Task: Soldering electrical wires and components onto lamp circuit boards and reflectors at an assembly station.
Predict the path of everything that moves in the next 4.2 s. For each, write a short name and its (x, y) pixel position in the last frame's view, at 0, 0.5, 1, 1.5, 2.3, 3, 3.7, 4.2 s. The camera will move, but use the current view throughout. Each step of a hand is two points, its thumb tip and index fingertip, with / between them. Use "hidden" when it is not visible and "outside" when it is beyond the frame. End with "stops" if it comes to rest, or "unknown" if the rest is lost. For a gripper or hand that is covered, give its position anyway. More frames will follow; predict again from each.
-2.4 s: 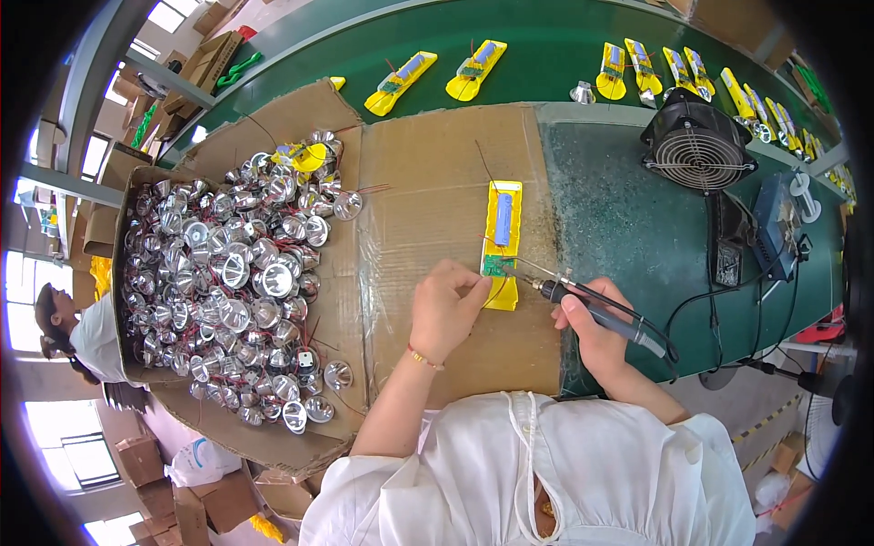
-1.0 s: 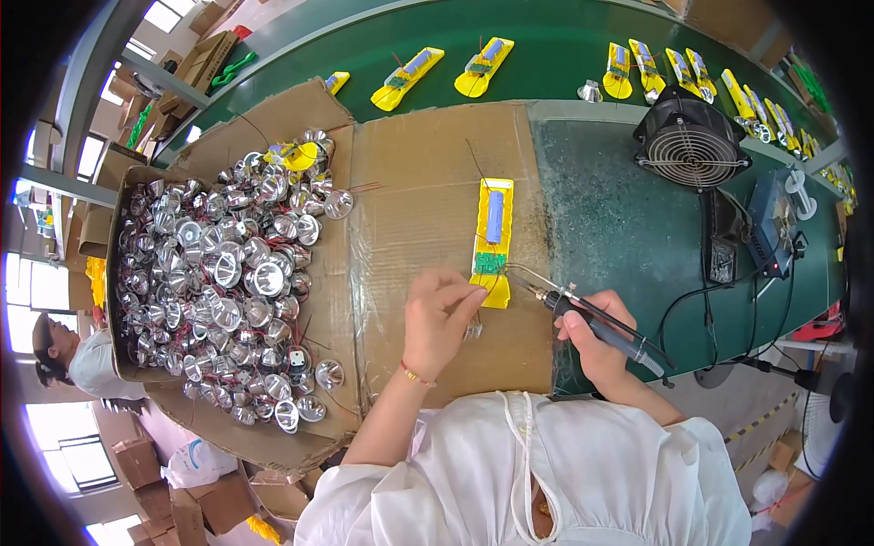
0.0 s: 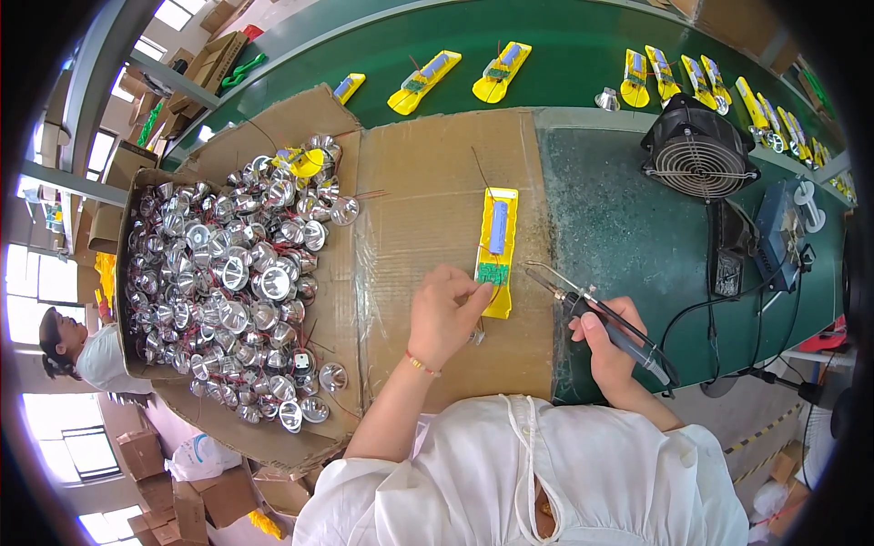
soldering iron with solder feeder: (610, 326) (625, 313) (632, 310) (631, 313) (586, 314) (591, 312) (587, 301) (594, 312)
yellow lamp body with battery: (496, 253) (564, 97) (585, 60) stops
yellow lamp body with battery: (501, 71) (501, 71) (504, 140) (488, 236) stops
silver reflector cup with wires: (477, 334) (546, 146) (579, 92) stops
silver reflector cup with wires: (344, 210) (344, 210) (344, 210) (397, 221) (476, 313) (478, 313) (474, 314) (474, 307)
left hand: (486, 289)/(481, 288) (526, 110)/(515, 113) (507, 185)/(486, 168) (399, 202)/(394, 200) (478, 269)/(476, 271) (477, 267)/(475, 271) (480, 266)/(475, 271) (474, 261)/(471, 264)
right hand: (589, 312)/(596, 312) (607, 297)/(613, 296) (608, 292)/(614, 290) (615, 293)/(622, 291) (557, 303)/(568, 298) (564, 300)/(572, 295) (559, 284)/(564, 283) (566, 296)/(573, 286)

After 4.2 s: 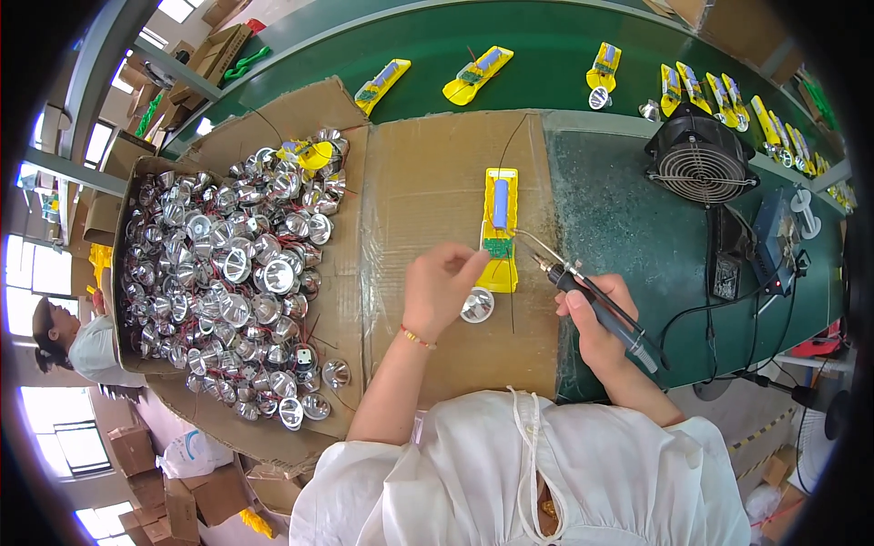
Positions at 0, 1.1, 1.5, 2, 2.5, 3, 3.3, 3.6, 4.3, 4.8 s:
soldering iron with solder feeder: (598, 308) (526, 290) (622, 309) (624, 329) (637, 320) (608, 344) (590, 322) (584, 326) (604, 332) (601, 332)
yellow lamp body with battery: (498, 229) (498, 229) (545, 224) (589, 64) stops
yellow lamp body with battery: (478, 75) (478, 75) (478, 75) (492, 72) (495, 240) stops
silver reflector cup with wires: (477, 304) (494, 334) (513, 308) (567, 85) stops
silver reflector cup with wires: hidden hidden hidden hidden (334, 190) (453, 315) (454, 314) (456, 312) (458, 309) (464, 315)
left hand: (478, 258)/(474, 261) (491, 296)/(493, 288) (497, 256)/(491, 262) (486, 104)/(475, 81) (362, 207)/(341, 186) (450, 270)/(452, 274) (478, 281)/(474, 281) (481, 278)/(476, 281) (470, 300)/(469, 255) (468, 313)/(467, 308)
right hand: (571, 293)/(577, 283) (516, 282)/(510, 263) (592, 298)/(607, 280) (601, 311)/(611, 296) (615, 300)/(621, 286) (577, 331)/(588, 312) (556, 314)/(565, 302) (556, 317)/(565, 307) (573, 317)/(582, 309) (570, 320)/(579, 311)

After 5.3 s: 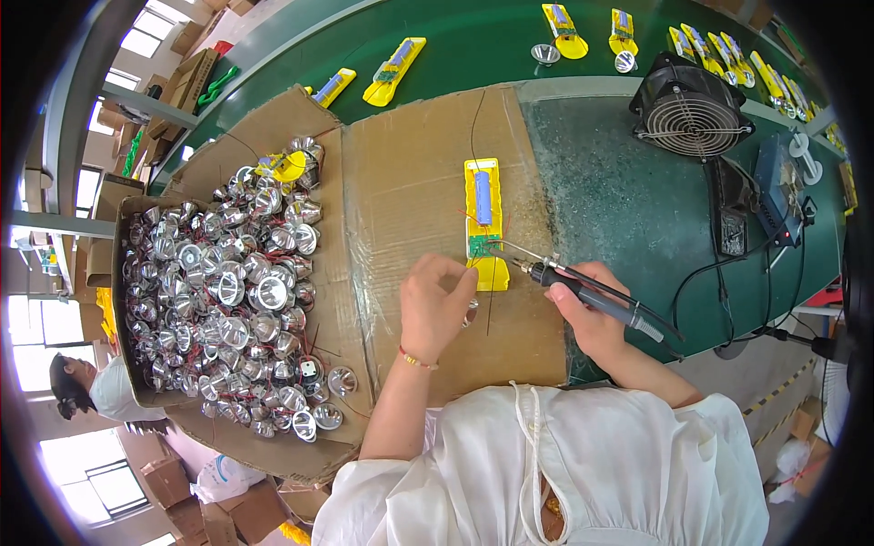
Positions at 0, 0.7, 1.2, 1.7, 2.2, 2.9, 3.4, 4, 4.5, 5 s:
soldering iron with solder feeder: (590, 295) (609, 293) (654, 285) (625, 305) (595, 301) (640, 291) (655, 287) (646, 297) (646, 296) (658, 291)
yellow lamp body with battery: (564, 31) (564, 31) (564, 31) (564, 31) (564, 31) (564, 31) (564, 31) (609, 24) (598, 28) (610, 33)
yellow lamp body with battery: (485, 225) (485, 225) (485, 225) (485, 225) (485, 225) (484, 221) (488, 103) (507, 33) stops
silver reflector cup with wires: (470, 311) (471, 311) (471, 310) (479, 313) hidden hidden (495, 169) (499, 69) stops
left hand: (469, 272)/(465, 273) (469, 270)/(464, 274) (463, 271)/(460, 274) (471, 284)/(473, 261) (489, 282)/(487, 255) (488, 275)/(479, 253) (475, 133)/(465, 140) (607, 50)/(570, 38) (590, 49)/(569, 49) (507, 19)/outside
right hand: (554, 287)/(563, 277) (579, 280)/(584, 270) (629, 270)/(632, 260) (591, 297)/(596, 282) (560, 295)/(566, 282) (611, 277)/(617, 268) (626, 273)/(635, 264) (615, 285)/(626, 269) (615, 286)/(629, 269) (627, 278)/(634, 269)

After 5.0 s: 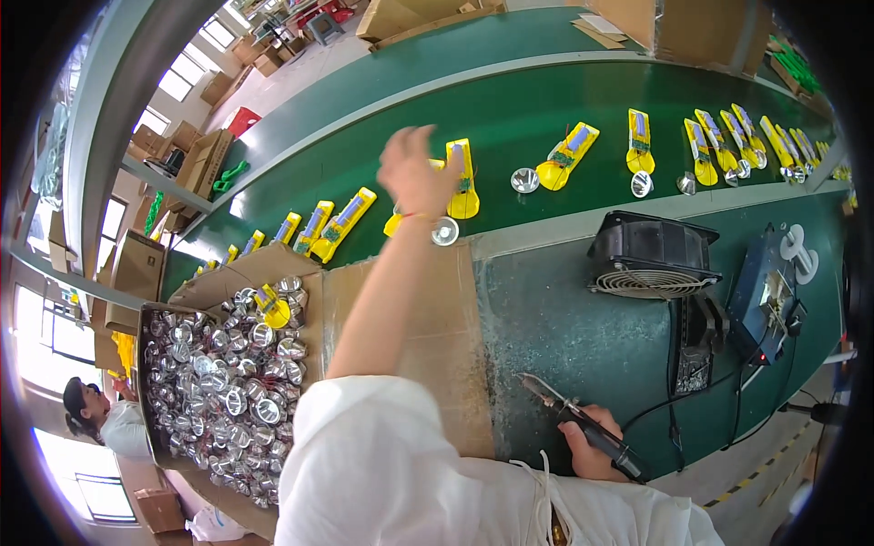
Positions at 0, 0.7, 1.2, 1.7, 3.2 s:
soldering iron with solder feeder: (597, 434) (622, 410) (617, 398) (607, 403) (592, 402)
yellow lamp body with battery: (402, 212) (425, 357) (420, 371) stops
left hand: (467, 158)/(437, 133) (439, 388)/(403, 349) (245, 375)/(212, 384) (272, 379)/(249, 373) (309, 398)/(280, 387)
right hand: (566, 424)/(576, 414) (604, 395)/(611, 378) (601, 388)/(606, 371) (584, 392)/(586, 374) (564, 395)/(567, 377)

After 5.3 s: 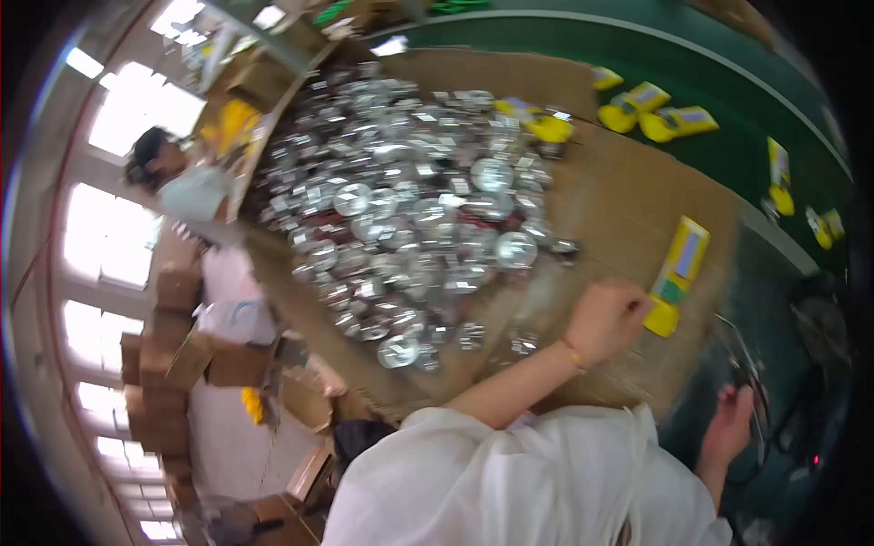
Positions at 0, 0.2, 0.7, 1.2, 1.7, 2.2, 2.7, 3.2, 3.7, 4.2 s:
soldering iron with solder feeder: (748, 382) (726, 393) (706, 383) (713, 375) (714, 384) (708, 384) (709, 387) (712, 387) (720, 396) (733, 416)
silver reflector cup with wires: hidden (613, 308) (618, 305) (622, 301) (628, 297) hidden hidden hidden hidden (779, 215)
right hand: (749, 392)/(751, 378) (715, 372)/(718, 366) (690, 359)/(697, 355) (699, 351)/(701, 350) (702, 364)/(705, 359) (695, 362)/(699, 357) (699, 366)/(702, 361) (700, 365)/(703, 360) (711, 375)/(713, 370) (727, 390)/(728, 387)

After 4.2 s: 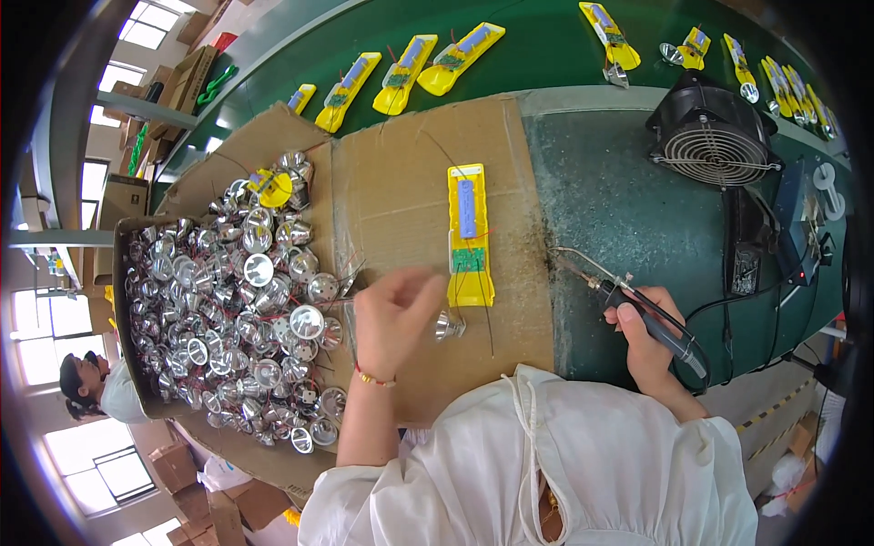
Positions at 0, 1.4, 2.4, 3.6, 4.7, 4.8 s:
soldering iron with solder feeder: (647, 322) (653, 302) (598, 337) (602, 337) (613, 325) (625, 330)
yellow lamp body with battery: (460, 59) (460, 59) (460, 59) (460, 59) (460, 59) (478, 248)
silver reflector cup with wires: hidden hidden hidden (430, 313) (451, 337) (453, 339)
left hand: (444, 286)/(440, 285) (484, 306)/(442, 290) (466, 294)/(460, 290) (460, 297)/(455, 292) (462, 297)/(458, 301) (456, 299)/(451, 298)
right hand: (622, 302)/(624, 295) (632, 282)/(632, 275) (565, 329)/(574, 316) (571, 321)/(573, 313) (586, 310)/(590, 302) (597, 310)/(600, 303)

